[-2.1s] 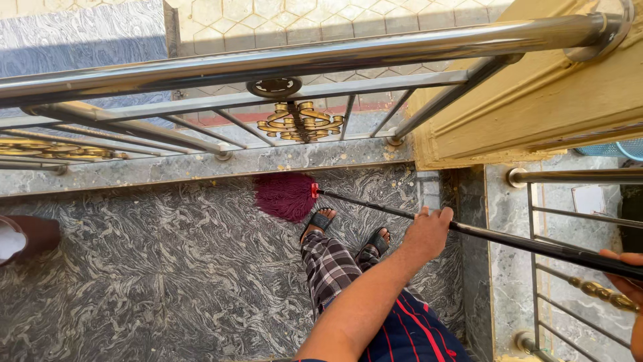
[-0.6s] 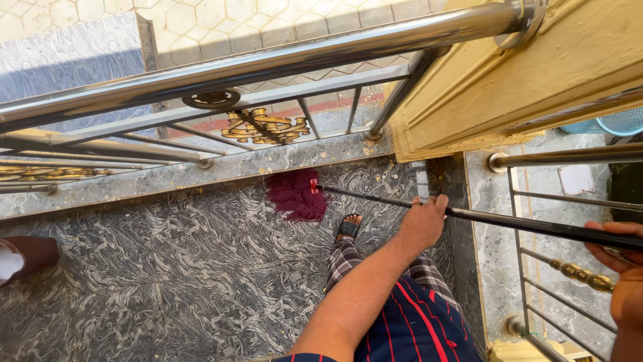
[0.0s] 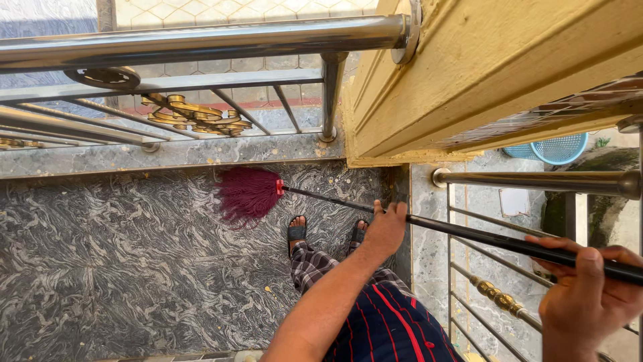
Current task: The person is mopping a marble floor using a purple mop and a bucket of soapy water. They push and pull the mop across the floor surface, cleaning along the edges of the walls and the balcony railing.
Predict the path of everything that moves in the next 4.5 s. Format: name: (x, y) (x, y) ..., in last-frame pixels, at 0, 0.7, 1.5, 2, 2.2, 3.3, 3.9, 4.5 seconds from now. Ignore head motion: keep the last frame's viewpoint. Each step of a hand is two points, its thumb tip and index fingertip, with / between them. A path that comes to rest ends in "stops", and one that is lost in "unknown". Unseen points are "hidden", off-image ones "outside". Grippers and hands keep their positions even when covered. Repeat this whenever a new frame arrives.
purple string mop with black handle: (362, 207) (378, 215) (429, 207) (403, 213) (353, 230) (321, 261) (264, 264) (278, 213)
left hand: (397, 224)/(398, 211) (413, 224)/(409, 212) (481, 229)/(479, 220) (451, 224)/(445, 210) (394, 228)/(388, 220) (375, 252)/(364, 241) (317, 248)/(309, 239) (329, 210)/(326, 200)
right hand: (589, 256)/(589, 257) (615, 240)/(603, 243) unknown

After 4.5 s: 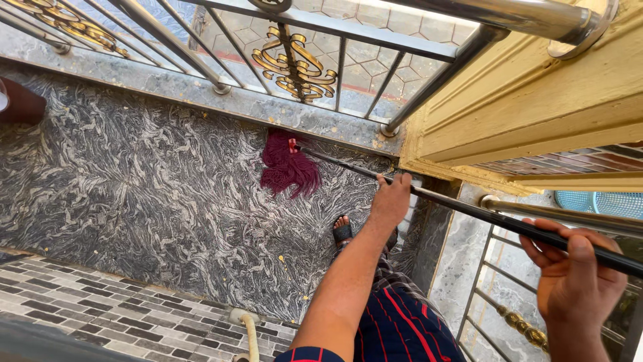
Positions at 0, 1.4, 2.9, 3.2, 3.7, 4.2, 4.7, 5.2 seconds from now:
purple string mop with black handle: (367, 173) (310, 236) (268, 203) (257, 203) (249, 235) (216, 221) (194, 223) (188, 207)
left hand: (403, 191)/(403, 180) (363, 227)/(354, 215) (309, 162)/(301, 155) (293, 154)/(285, 151) (285, 189)/(276, 185) (243, 173)/(233, 168) (232, 178)/(222, 176) (210, 162)/(200, 160)
right hand: (573, 239)/(564, 241) (463, 176)/(464, 186) (314, 74)/(321, 63) (252, 52)/(274, 66) (234, 101)/(241, 81) (155, 70)/(158, 50) (115, 85)/(115, 61) (52, 54)/(52, 26)

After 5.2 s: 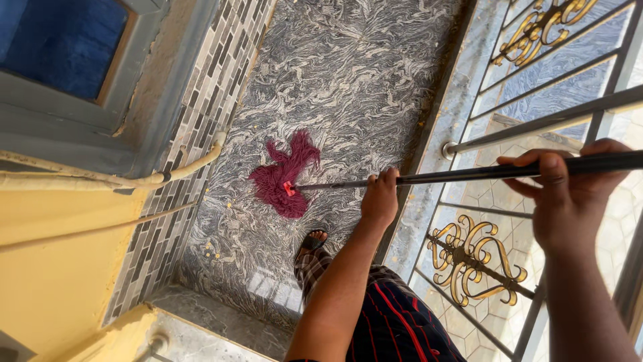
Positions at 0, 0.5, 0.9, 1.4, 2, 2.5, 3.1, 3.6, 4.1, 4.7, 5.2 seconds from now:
purple string mop with black handle: (356, 184) (298, 223) (310, 222) (253, 278) (302, 240) (295, 268) (302, 204) (239, 204) (236, 134) (209, 163) (242, 71)
left hand: (392, 185)/(395, 177) (334, 221)/(335, 206) (357, 209)/(355, 196) (301, 267)/(300, 254) (351, 219)/(344, 205) (338, 233)/(325, 227) (352, 182)/(339, 168) (293, 198)/(276, 185) (290, 131)/(281, 119) (261, 156)/(254, 148) (294, 57)/(285, 52)
right hand: (551, 158)/(579, 161) (431, 193)/(451, 185) (467, 158)/(464, 168) (358, 252)/(373, 245) (432, 157)/(427, 174) (386, 187)/(395, 171) (457, 113)/(451, 117) (337, 131)/(344, 124) (349, 22)/(351, 23) (289, 60)/(294, 52) outside

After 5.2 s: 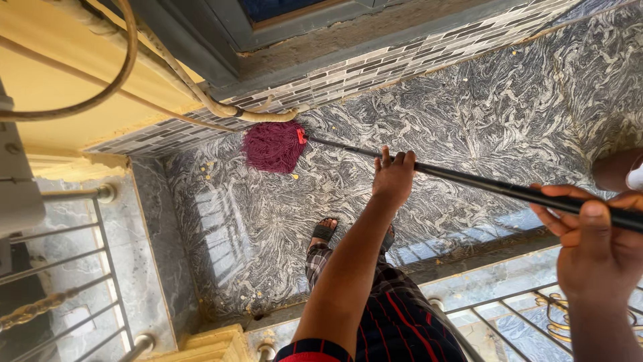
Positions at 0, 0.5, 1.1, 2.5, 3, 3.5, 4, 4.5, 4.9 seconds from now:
purple string mop with black handle: (365, 152) (324, 215) (359, 234) (329, 245) (413, 222) (389, 207) (432, 156) (356, 121) (402, 98)
left hand: (410, 169)/(408, 154) (364, 213)/(358, 208) (405, 233)/(397, 219) (368, 245)/(366, 228) (444, 232)/(440, 205) (412, 213)/(411, 195) (461, 173)/(461, 155) (386, 139)/(387, 125) (434, 123)/(431, 106)
right hand: (590, 200)/(591, 205) (485, 211)/(496, 211) (558, 216)/(540, 224) (507, 274)/(517, 276) outside (583, 245)/(586, 240) outside (534, 122)/(535, 119) outside

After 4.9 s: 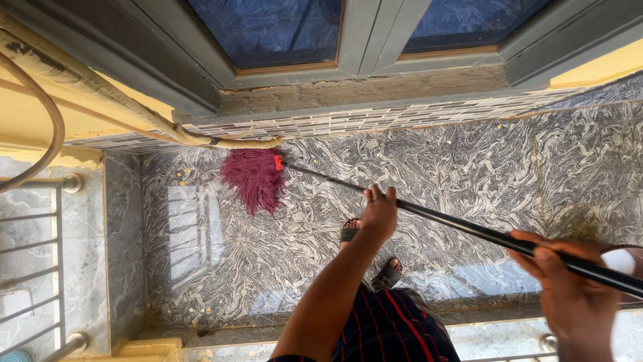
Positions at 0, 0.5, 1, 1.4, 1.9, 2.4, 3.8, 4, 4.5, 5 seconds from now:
purple string mop with black handle: (353, 186) (347, 186) (411, 199) (407, 217) (417, 245) (366, 282) (401, 330) (459, 321) (439, 356) (489, 307)
left hand: (386, 207)/(387, 189) (387, 199)/(388, 185) (453, 207)/(447, 195) (441, 213)/(434, 204) (453, 235)/(441, 229) (409, 264)/(398, 252) (431, 308)/(422, 291) (497, 299)/(485, 288) (462, 320)/(454, 311) (523, 294)/(514, 278)
right hand: (544, 253)/(541, 252) (526, 226)/(525, 223) outside (621, 228)/(623, 226) outside (548, 274)/(548, 271) (607, 330)/(594, 333) outside outside/(629, 348) outside

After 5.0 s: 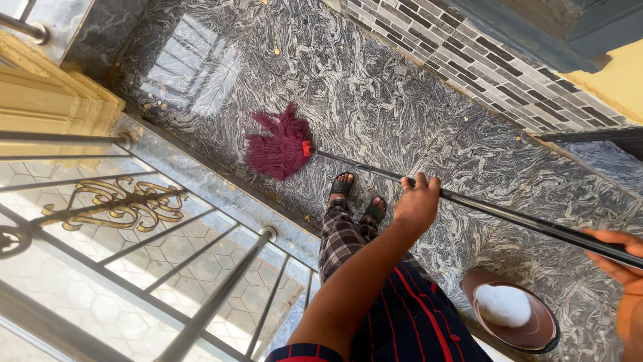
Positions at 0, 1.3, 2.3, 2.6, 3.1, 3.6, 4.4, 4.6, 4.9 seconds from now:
purple string mop with black handle: (388, 175) (423, 164) (516, 142) (473, 82) (508, 62) (520, 69) (613, 131) (590, 118) (574, 104)
left hand: (423, 196)/(427, 181) (444, 198)/(456, 190) (510, 189)/(514, 182) (452, 140)/(465, 134) (478, 126)/(492, 120) (495, 128)/(505, 125) (575, 183)/(587, 179) (548, 169)/(551, 165) (513, 155)/(527, 148)

